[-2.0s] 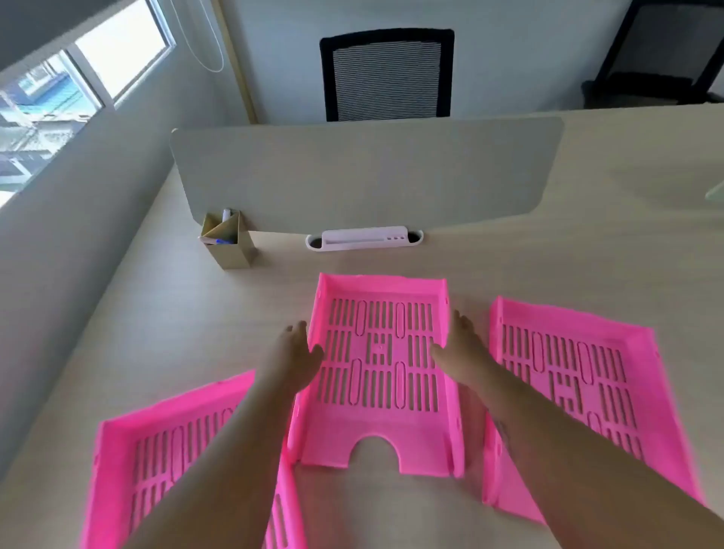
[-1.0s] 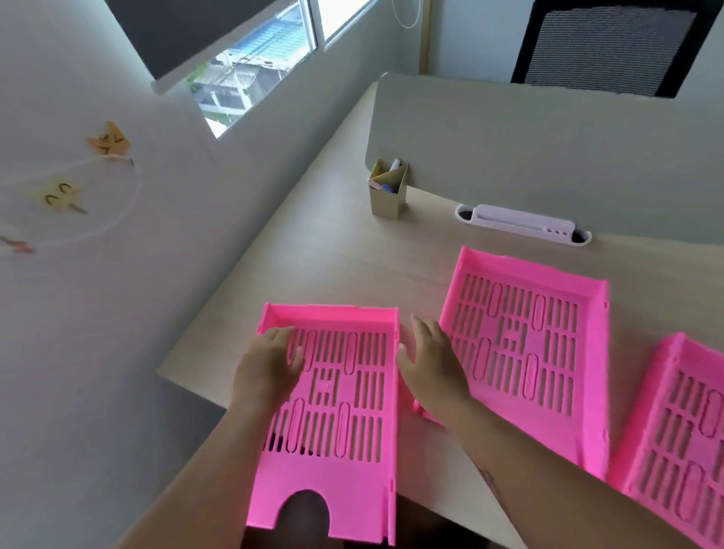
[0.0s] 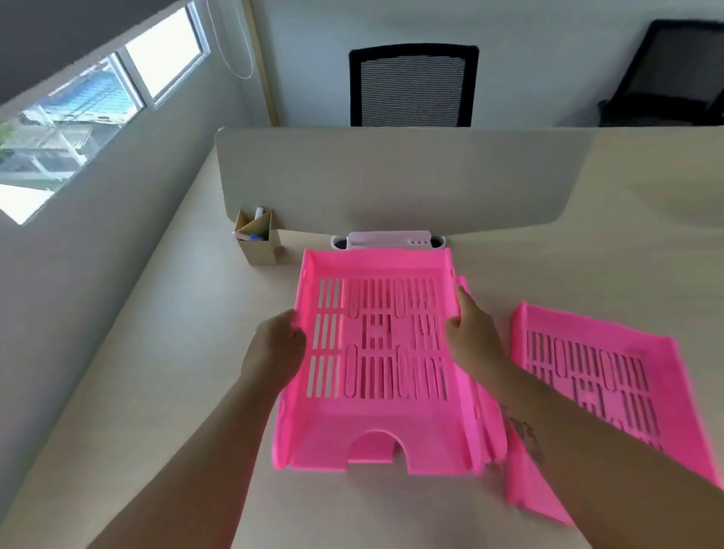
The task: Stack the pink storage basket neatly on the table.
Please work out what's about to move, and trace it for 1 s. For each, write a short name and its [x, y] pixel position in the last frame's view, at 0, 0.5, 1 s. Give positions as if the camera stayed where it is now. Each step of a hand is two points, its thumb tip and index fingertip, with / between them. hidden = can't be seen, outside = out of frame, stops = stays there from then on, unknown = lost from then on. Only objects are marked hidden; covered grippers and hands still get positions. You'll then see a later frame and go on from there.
pink slotted plastic tray: [379, 351] [420, 337] [422, 333]
left hand: [291, 329]/[305, 335] [339, 320]/[347, 321] [345, 315]/[350, 352]
right hand: [458, 320]/[462, 283] [483, 312]/[486, 281] [482, 315]/[476, 315]

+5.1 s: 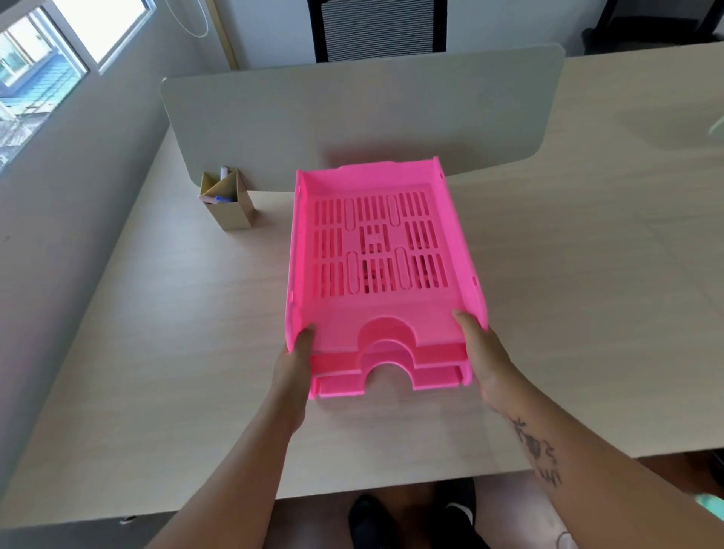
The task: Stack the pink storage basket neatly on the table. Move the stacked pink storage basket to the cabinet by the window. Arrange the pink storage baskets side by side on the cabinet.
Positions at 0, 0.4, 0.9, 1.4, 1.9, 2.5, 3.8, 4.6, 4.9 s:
pink slotted plastic tray: [385, 311] [356, 285] [219, 309] outside hidden hidden hidden hidden hidden
pink slotted plastic tray: [382, 288] [349, 260] [184, 280] hidden hidden hidden hidden hidden hidden
pink slotted plastic tray: [379, 255] [341, 223] [135, 234] hidden hidden hidden hidden hidden hidden
left hand: [312, 326]/[325, 328] [269, 310]/[285, 311] [89, 415]/[114, 401] unknown
right hand: [453, 311]/[442, 319] [432, 277]/[419, 280] [299, 234]/[279, 244] outside unknown

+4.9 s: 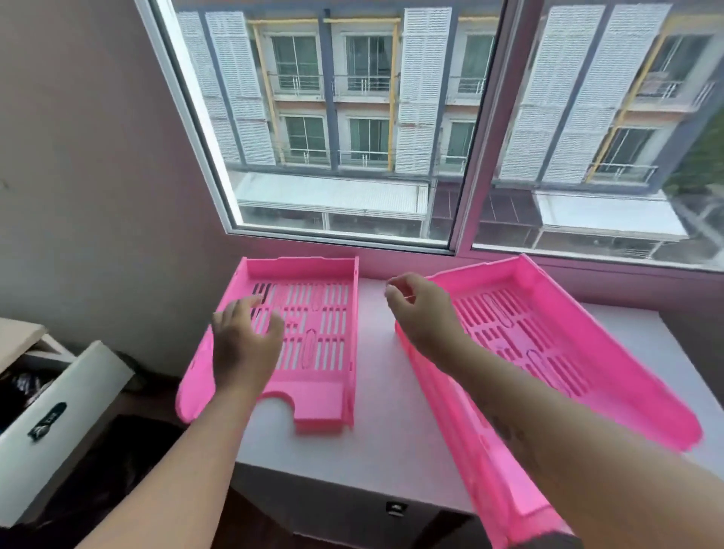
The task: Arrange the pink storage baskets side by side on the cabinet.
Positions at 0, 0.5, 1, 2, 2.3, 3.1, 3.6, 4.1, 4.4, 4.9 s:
pink slotted plastic tray: [515, 383] [515, 383] [515, 383] [515, 383] [515, 383] [468, 353] [464, 345] stops
pink slotted plastic tray: [526, 353] [513, 363] [471, 336] [663, 377] [657, 398] [616, 383] [608, 374] [608, 369] [605, 368] [618, 368]
left hand: [272, 315]/[262, 303] [449, 371]/[429, 347] [400, 313]/[403, 312] [578, 333]/[559, 313] [576, 341]/[542, 321] [523, 378]/[519, 349] [514, 355]/[510, 334] [550, 361]/[522, 330] [552, 358]/[522, 326] [409, 339]/[378, 316]
right hand: [392, 288]/[386, 287] [608, 355]/[594, 334] [568, 353]/[551, 346] outside outside [628, 400]/[625, 367] [611, 366]/[604, 339] [718, 387]/[717, 337] [712, 388]/[716, 337] [558, 354]/[571, 325]

